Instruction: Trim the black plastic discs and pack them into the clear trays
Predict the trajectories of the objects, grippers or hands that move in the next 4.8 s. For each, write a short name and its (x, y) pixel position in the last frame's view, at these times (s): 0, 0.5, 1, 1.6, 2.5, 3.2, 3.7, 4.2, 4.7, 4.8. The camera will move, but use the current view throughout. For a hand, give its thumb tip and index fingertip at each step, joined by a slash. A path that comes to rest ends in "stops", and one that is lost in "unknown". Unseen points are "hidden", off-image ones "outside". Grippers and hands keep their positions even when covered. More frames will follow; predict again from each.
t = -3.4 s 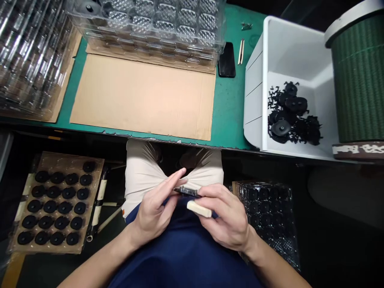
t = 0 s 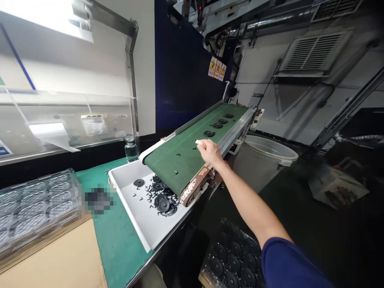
cream sponge block: (199, 142) (206, 132) (136, 264) outside outside outside outside outside hidden outside
black plastic disc: (209, 134) (182, 178) outside hidden hidden hidden hidden hidden hidden hidden
right hand: (198, 144)/(199, 144) (203, 133)/(207, 132) (123, 272)/(123, 262) outside unknown

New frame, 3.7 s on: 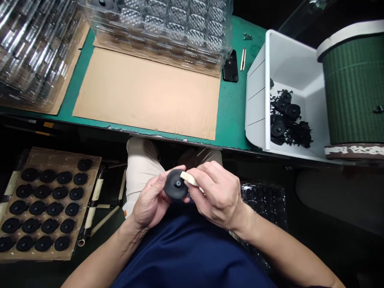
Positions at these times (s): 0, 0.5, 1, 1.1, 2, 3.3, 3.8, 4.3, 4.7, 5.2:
cream sponge block: (190, 178) (187, 179) (171, 187) (185, 172) (176, 173) (163, 169) (176, 167) (168, 170) (161, 174) (175, 152)
black plastic disc: (177, 184) (171, 175) (175, 194) (167, 174) (168, 181) (159, 179) (155, 168) (155, 197) (152, 165) (152, 180)
left hand: (167, 173)/(183, 172) (162, 169)/(173, 161) (170, 172)/(184, 180) (159, 166)/(172, 162) (163, 166)/(177, 172) (158, 170)/(166, 166) (154, 176)/(152, 153) (156, 173)/(166, 172) (159, 182)/(150, 154) (145, 184)/(153, 152)
right hand: (190, 186)/(184, 184) (188, 179)/(184, 179) (177, 187)/(172, 180) (183, 176)/(182, 175) (180, 177)/(178, 172) (168, 175)/(171, 176) (174, 169)/(181, 177) (163, 187)/(162, 183) (164, 178)/(172, 185) (176, 157)/(177, 157)

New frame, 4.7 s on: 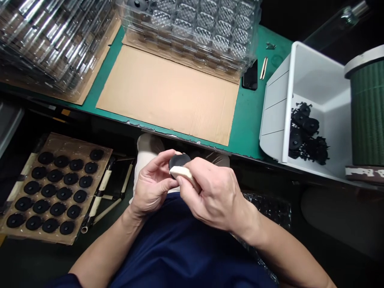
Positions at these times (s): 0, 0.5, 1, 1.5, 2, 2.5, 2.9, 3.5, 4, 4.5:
cream sponge block: (182, 173) (193, 152) (194, 194) (198, 197) (203, 199) (207, 199) (210, 196) (210, 196) (209, 199) hidden
black plastic disc: (179, 164) (176, 178) (183, 178) (188, 191) (187, 188) (188, 189) (191, 186) (192, 184) (189, 187) (189, 191)
left hand: (180, 181)/(172, 152) (166, 181)/(172, 150) (178, 181)/(181, 165) (174, 200)/(186, 195) (179, 181)/(183, 171) (178, 181)/(184, 173) (180, 180)/(186, 170) (176, 177)/(185, 167) (178, 180)/(185, 172) (182, 180)/(188, 173)
right hand: (185, 177)/(191, 185) (195, 158)/(194, 158) (191, 179)/(195, 192) (200, 188)/(193, 176) (198, 177)/(201, 200) (199, 176)/(201, 198) (200, 172)/(202, 197) (202, 172)/(204, 197) (200, 176)/(202, 199) (202, 174)/(205, 189)

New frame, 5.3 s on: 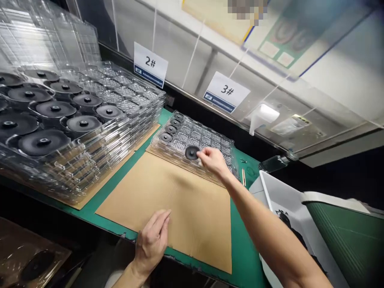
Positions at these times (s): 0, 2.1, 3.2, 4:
black plastic disc: (192, 153) (183, 142) stops
left hand: (166, 221)/(174, 214) outside/(283, 283) outside outside
right hand: (199, 155)/(201, 161) outside outside outside

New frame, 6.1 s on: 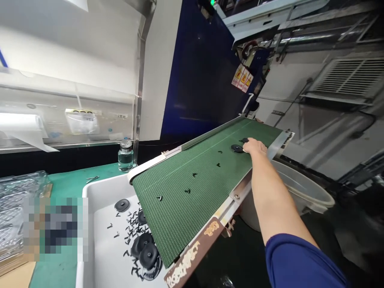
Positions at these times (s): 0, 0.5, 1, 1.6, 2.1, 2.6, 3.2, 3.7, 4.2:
black plastic disc: (245, 140) (241, 143) (136, 272) hidden hidden hidden hidden hidden outside
right hand: (245, 144)/(248, 142) (246, 142)/(245, 140) outside unknown

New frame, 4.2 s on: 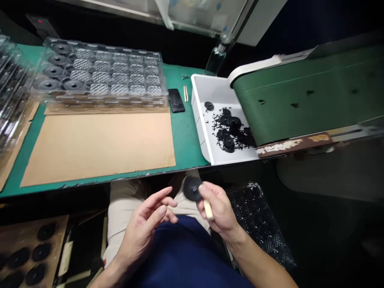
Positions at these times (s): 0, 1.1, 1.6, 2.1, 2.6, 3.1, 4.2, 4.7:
cream sponge block: (208, 210) outside (288, 144) (187, 237) (148, 243) (147, 254) (150, 249) (145, 244)
black plastic disc: (193, 189) (218, 141) (218, 141) (218, 141) hidden hidden hidden hidden
black plastic disc: hidden outside (265, 134) (170, 234) (134, 256) (132, 249) (136, 248) (139, 252)
right hand: (202, 182)/(201, 195) outside (272, 124)/(260, 111) (169, 222)/(167, 207) (153, 247)/(142, 238) (149, 253)/(145, 252) (153, 248)/(150, 247) (148, 250)/(145, 242)

